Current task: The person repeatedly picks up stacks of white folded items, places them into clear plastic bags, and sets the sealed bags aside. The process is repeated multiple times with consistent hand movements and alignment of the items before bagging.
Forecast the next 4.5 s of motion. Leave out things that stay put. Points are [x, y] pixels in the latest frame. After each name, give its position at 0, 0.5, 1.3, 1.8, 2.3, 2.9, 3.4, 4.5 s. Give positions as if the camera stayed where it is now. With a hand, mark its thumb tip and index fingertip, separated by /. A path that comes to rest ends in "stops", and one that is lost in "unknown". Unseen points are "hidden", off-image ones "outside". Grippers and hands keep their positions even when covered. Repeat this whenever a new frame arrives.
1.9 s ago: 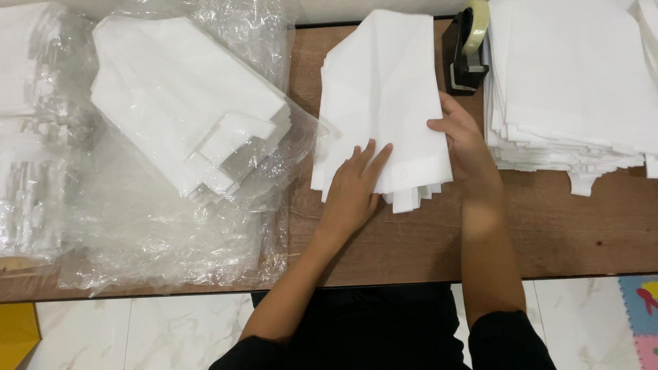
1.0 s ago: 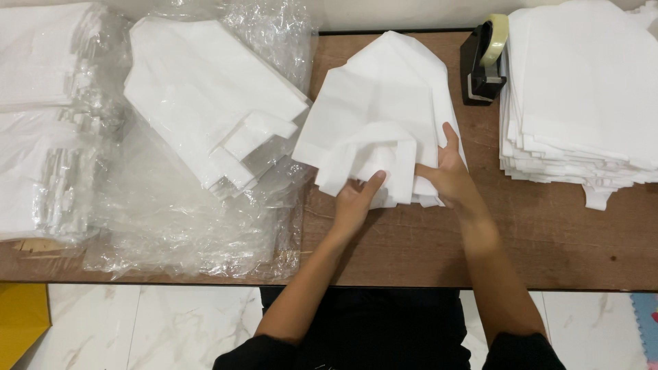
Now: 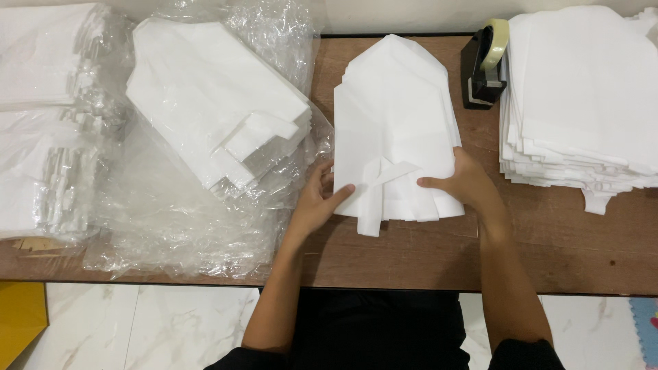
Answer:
bunch of white fabric bags: [391, 144] [392, 146] [382, 146] [390, 151] [391, 152] [383, 154] [386, 163] [324, 206]
left hand: [355, 185]/[335, 163] [375, 193]/[339, 166] [367, 192]/[350, 201] [381, 197]/[353, 181] [399, 192]/[392, 173] [367, 175]/[341, 156] [354, 198]/[331, 166] [260, 143]/[260, 146]
right hand: [412, 183]/[444, 155] [409, 191]/[437, 149] [404, 195]/[409, 151] [409, 186]/[392, 170] [392, 179]/[419, 137] [409, 188]/[423, 129] [388, 178]/[396, 160] [367, 234]/[331, 193]

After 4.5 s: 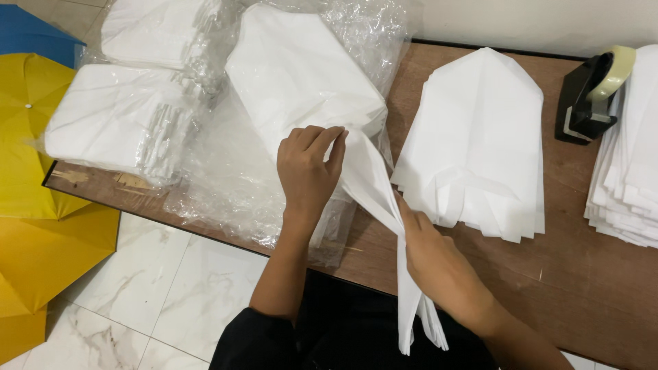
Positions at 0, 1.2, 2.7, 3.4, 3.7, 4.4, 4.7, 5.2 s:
bunch of white fabric bags: [386, 206] [358, 190] [364, 189] [369, 200] [365, 178] [361, 168] [366, 158] [361, 158]
left hand: [341, 132]/[341, 134] [350, 146]/[347, 146] [309, 170]/[296, 134] [343, 161]/[352, 135] [349, 156]/[354, 135] [375, 157]/[366, 128] [360, 154]/[363, 142] [348, 151]/[348, 141]
right hand: [423, 244]/[395, 194] [383, 234]/[372, 178] [379, 155]/[378, 138] [385, 146]/[378, 149] [388, 141]/[371, 145] [410, 167]/[382, 164] [420, 196]/[395, 188] [378, 213]/[373, 202]

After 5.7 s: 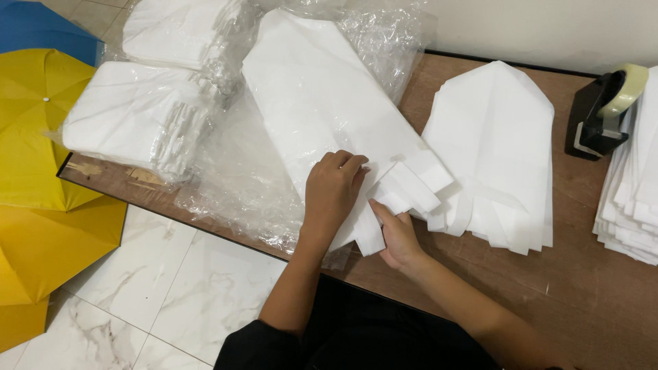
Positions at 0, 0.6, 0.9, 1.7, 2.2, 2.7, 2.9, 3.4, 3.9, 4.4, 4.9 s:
bunch of white fabric bags: [362, 146] [351, 126] [340, 112] [326, 102] [318, 94] [319, 87] [316, 86] stops
left hand: [362, 169]/[364, 160] [359, 176]/[362, 166] [359, 176]/[363, 166] [359, 175]/[362, 165] [357, 177]/[360, 167] [358, 176]/[361, 169] [359, 176]/[362, 169] [360, 180]/[363, 164] [368, 191]/[387, 173] [428, 252]/[437, 190] [432, 224]/[439, 178]
right hand: [372, 204]/[369, 195] [357, 179]/[356, 167] [360, 177]/[353, 173] [365, 172]/[368, 153] [353, 143]/[359, 142] [341, 135]/[350, 143] [337, 135]/[343, 149] [348, 168]/[352, 168] [434, 189]/[439, 181] [495, 224]/[504, 200] [500, 220]/[493, 192]

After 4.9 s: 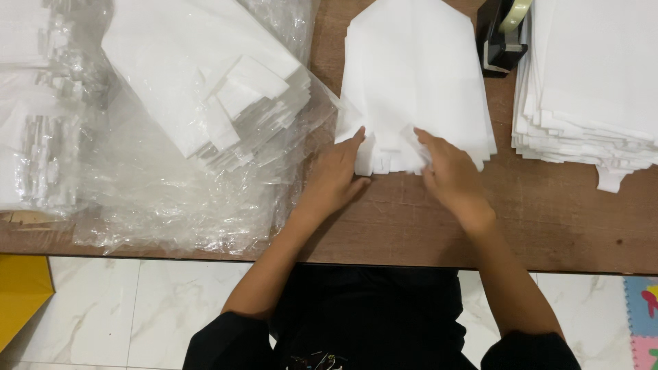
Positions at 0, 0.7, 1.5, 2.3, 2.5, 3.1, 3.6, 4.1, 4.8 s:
bunch of white fabric bags: [200, 64] [200, 64] [200, 64] [200, 64] [200, 64] [200, 64] [191, 59] [186, 68] [186, 69]
clear plastic bag of white items: [208, 74] [208, 74] [208, 74] [208, 74] [208, 74] [208, 74] [200, 71] stops
bunch of white fabric bags: [414, 87] [413, 89] [429, 74] [413, 99] [413, 91] [413, 91] [413, 91] [413, 91] [422, 85]
left hand: [368, 181]/[363, 132] [340, 156]/[346, 149] [361, 152]/[349, 139] [364, 155]/[353, 116] [368, 152]/[354, 124] [247, 136]/[209, 113] [215, 141]/[174, 143] [255, 156]/[227, 148] [351, 174]/[340, 172]
right hand: [429, 160]/[417, 133] [395, 169]/[399, 124] [460, 97]/[460, 100] [390, 231]/[385, 170] [415, 187]/[407, 145] [396, 155]/[402, 131] [278, 93]/[284, 61] [288, 69]/[291, 37] [422, 106]/[459, 77]

